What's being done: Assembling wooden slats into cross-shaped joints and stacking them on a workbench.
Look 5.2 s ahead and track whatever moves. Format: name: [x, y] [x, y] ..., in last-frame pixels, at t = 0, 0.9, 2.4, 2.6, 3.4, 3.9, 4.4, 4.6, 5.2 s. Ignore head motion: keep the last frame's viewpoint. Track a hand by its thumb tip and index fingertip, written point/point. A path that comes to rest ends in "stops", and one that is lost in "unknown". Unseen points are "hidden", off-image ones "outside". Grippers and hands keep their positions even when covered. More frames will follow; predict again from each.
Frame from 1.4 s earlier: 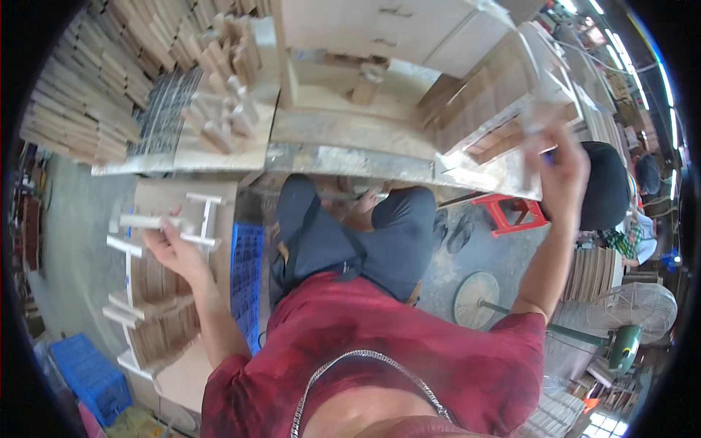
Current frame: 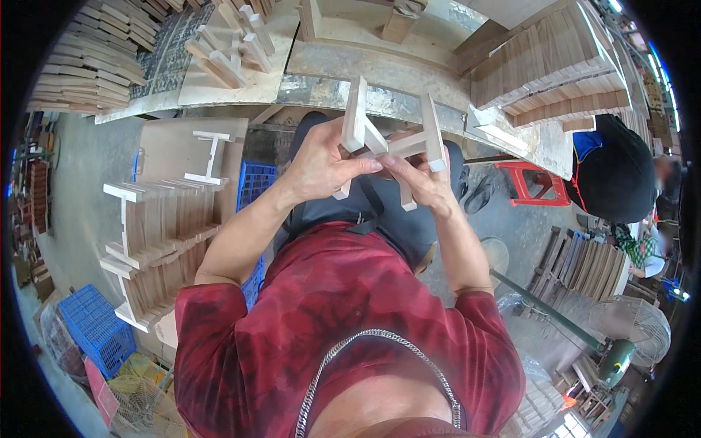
nested stack of wooden cross frames: [232, 53] [232, 53] [244, 42] [245, 41] [237, 47] stops
H-shaped wooden piece: [403, 148] outside [247, 38] hidden hidden hidden hidden hidden hidden
H-shaped wooden piece: [376, 142] outside [242, 41] hidden hidden hidden hidden hidden hidden
H-shaped wooden piece: hidden hidden hidden hidden [207, 161] [213, 144] [348, 161] [365, 161] [372, 155]
H-shaped wooden piece: hidden hidden hidden hidden [607, 44] [495, 124] [335, 149] [354, 150] [355, 150]
left hand: [378, 161]/[378, 136] [240, 75]/[204, 71] [251, 72]/[228, 72] [256, 74]/[233, 81] [219, 155]/[215, 154] [214, 149]/[211, 152] [336, 189]/[332, 172] [353, 179]/[349, 170] [360, 171]/[359, 158]
right hand: [387, 157]/[387, 150] outside [261, 62]/[279, 29] [253, 68]/[273, 41] [613, 77]/[615, 64] [501, 156]/[508, 127] [351, 178]/[350, 163] [366, 176]/[370, 164] [368, 172]/[367, 150]

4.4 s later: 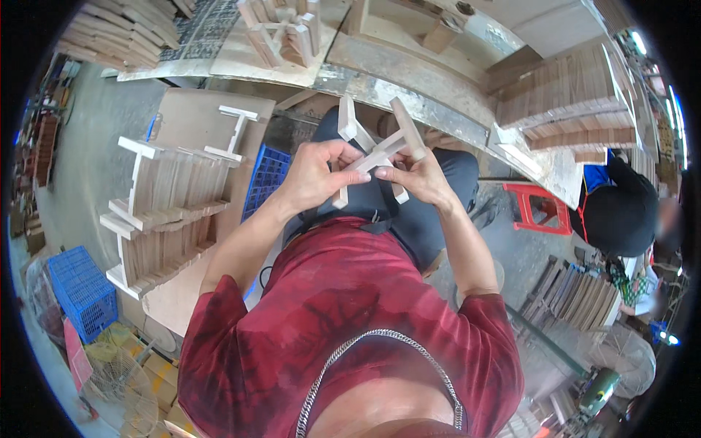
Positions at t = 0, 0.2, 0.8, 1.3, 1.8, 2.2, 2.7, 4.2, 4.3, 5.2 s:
H-shaped wooden piece: [378, 155] [394, 159] [401, 154] [399, 134] outside outside [299, 4] hidden hidden hidden
H-shaped wooden piece: [367, 142] [384, 147] [386, 147] [372, 130] outside outside [291, 8] hidden hidden hidden
H-shaped wooden piece: hidden hidden hidden hidden hidden hidden hidden [637, 123] [637, 127] [490, 147]
left hand: [362, 181]/[360, 164] [381, 174]/[377, 166] [388, 168]/[389, 155] [374, 146]/[372, 128] [279, 64]/[238, 49] [290, 59]/[267, 45] [289, 58]/[264, 44] [283, 50]/[257, 38] [284, 52]/[259, 39] [254, 131]/[250, 134]
right hand: [378, 172]/[379, 159] [392, 174]/[396, 163] [396, 169]/[396, 149] [393, 143]/[392, 125] outside outside outside [614, 109]/[622, 91] [623, 119]/[631, 99] [490, 190]/[502, 178]

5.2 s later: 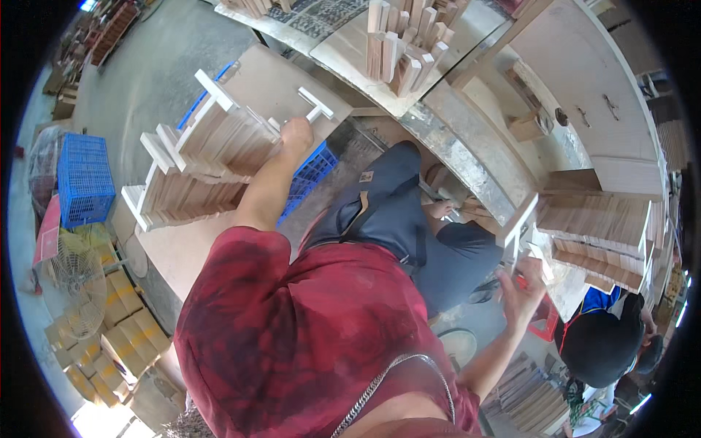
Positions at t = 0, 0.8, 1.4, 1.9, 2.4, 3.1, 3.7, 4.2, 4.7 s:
H-shaped wooden piece: [274, 129] [385, 196] [468, 221] [474, 206] [464, 214] [445, 207] [444, 203] [476, 235] [440, 14]
H-shaped wooden piece: [517, 239] [411, 204] [465, 205] [473, 196] [455, 202] [439, 196] [438, 193] [453, 193] [429, 7]
left hand: [304, 129]/[300, 129] [349, 208]/[353, 206] [448, 219]/[449, 215] [466, 205]/[463, 203] [444, 213]/[454, 203] [441, 208]/[446, 196] [435, 202]/[439, 189] [446, 224]/[469, 217] [375, 76]/[341, 46]
right hand: [502, 275]/[516, 269] [407, 228]/[412, 222] [458, 232]/[462, 221] [462, 222]/[461, 209] [460, 216]/[454, 218] [432, 225]/[434, 220] [464, 223]/[461, 226] [503, 244]/[500, 234] [499, 54]/[502, 49]

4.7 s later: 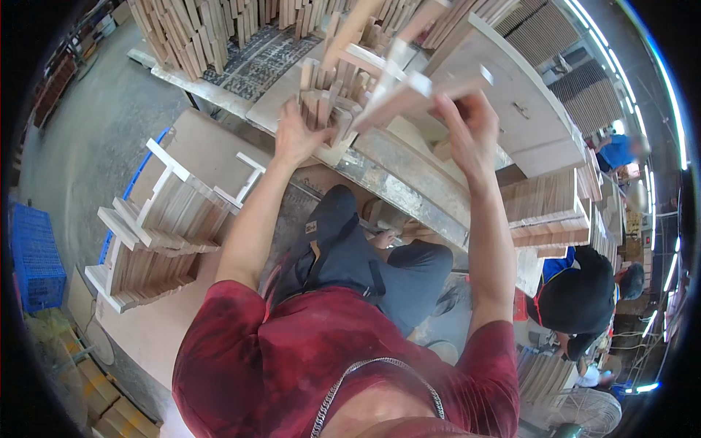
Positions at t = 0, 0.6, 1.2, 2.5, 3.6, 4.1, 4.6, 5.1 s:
H-shaped wooden piece: [392, 71] [351, 62] [361, 70] [331, 84] [345, 93] [342, 95] [344, 99] hidden
H-shaped wooden piece: [383, 66] [347, 63] [357, 71] [324, 83] [342, 93] [342, 97] [344, 104] hidden
left hand: [328, 127]/[297, 100] [331, 130]/[308, 104] [333, 134]/[309, 106] [319, 135]/[300, 107] [330, 139]/[308, 108] [334, 142]/[303, 109] [338, 143]/[304, 107] [331, 144]/[304, 109]
right hand: [440, 100]/[442, 94] [391, 61]/[387, 55] [398, 69]/[397, 62] [355, 85]/[369, 93] [378, 81]/[388, 94] [375, 88]/[385, 97] [380, 89]/[386, 100] [313, 83]/[336, 113]

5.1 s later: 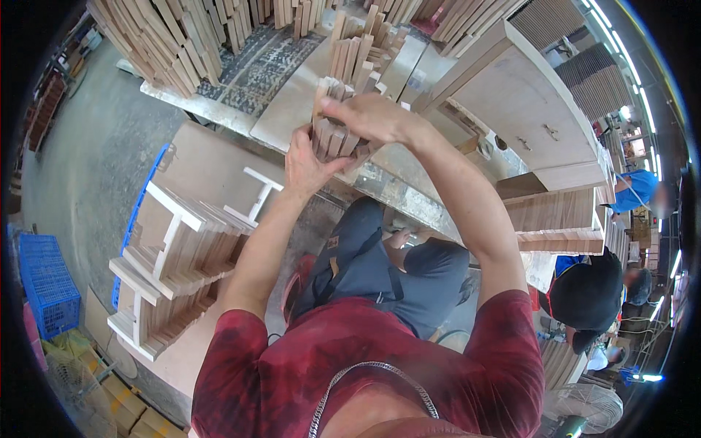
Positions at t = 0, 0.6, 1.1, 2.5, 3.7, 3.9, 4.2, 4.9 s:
nested stack of wooden cross frames: [345, 123] [373, 113] [278, 62] outside [338, 28] [350, 28] [344, 31] [342, 32]
nested stack of wooden cross frames: [365, 53] [365, 53] [365, 53] [362, 58] [342, 94] stops
left hand: [346, 160]/[313, 124] [339, 153]/[317, 116] [276, 118]/[241, 96] outside [297, 29]/[309, 4] [306, 28]/[314, 14] [305, 26]/[309, 8] [300, 28]/[309, 10]
right hand: [323, 104]/[349, 129] [381, 164]/[385, 135] [371, 140]/[393, 122] [350, 90]/[378, 72] [342, 114]/[372, 85] stops

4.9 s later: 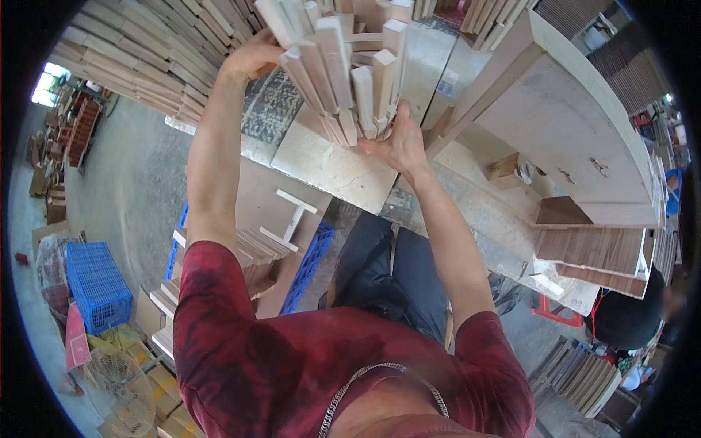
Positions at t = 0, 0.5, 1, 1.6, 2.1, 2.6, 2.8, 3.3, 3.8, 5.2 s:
nested stack of wooden cross frames: [342, 49] [369, 36] [375, 44] [331, 49] [348, 56] [355, 54] [359, 49] [371, 49] [359, 49] [322, 41]
nested stack of wooden cross frames: [356, 123] [356, 123] [356, 123] [356, 123] [356, 123] [356, 123] [356, 123] [356, 123] [356, 123] [335, 122]
left hand: [292, 55]/[303, 28] [313, 52]/[329, 22] [300, 53]/[319, 31] [293, 56]/[299, 39] [280, 54]/[309, 47] [278, 56]/[315, 49] [278, 47]/[317, 42] [287, 69]/[324, 64] [292, 86]/[305, 60] [361, 140]/[310, 106]
right hand: [362, 141]/[391, 107] [369, 140]/[392, 108] [361, 140]/[388, 108] [362, 142]/[390, 106] [364, 139]/[389, 101] [367, 138]/[390, 100] [365, 140]/[390, 99] [367, 141]/[382, 101] [368, 150]/[382, 99] [410, 277]/[445, 220]

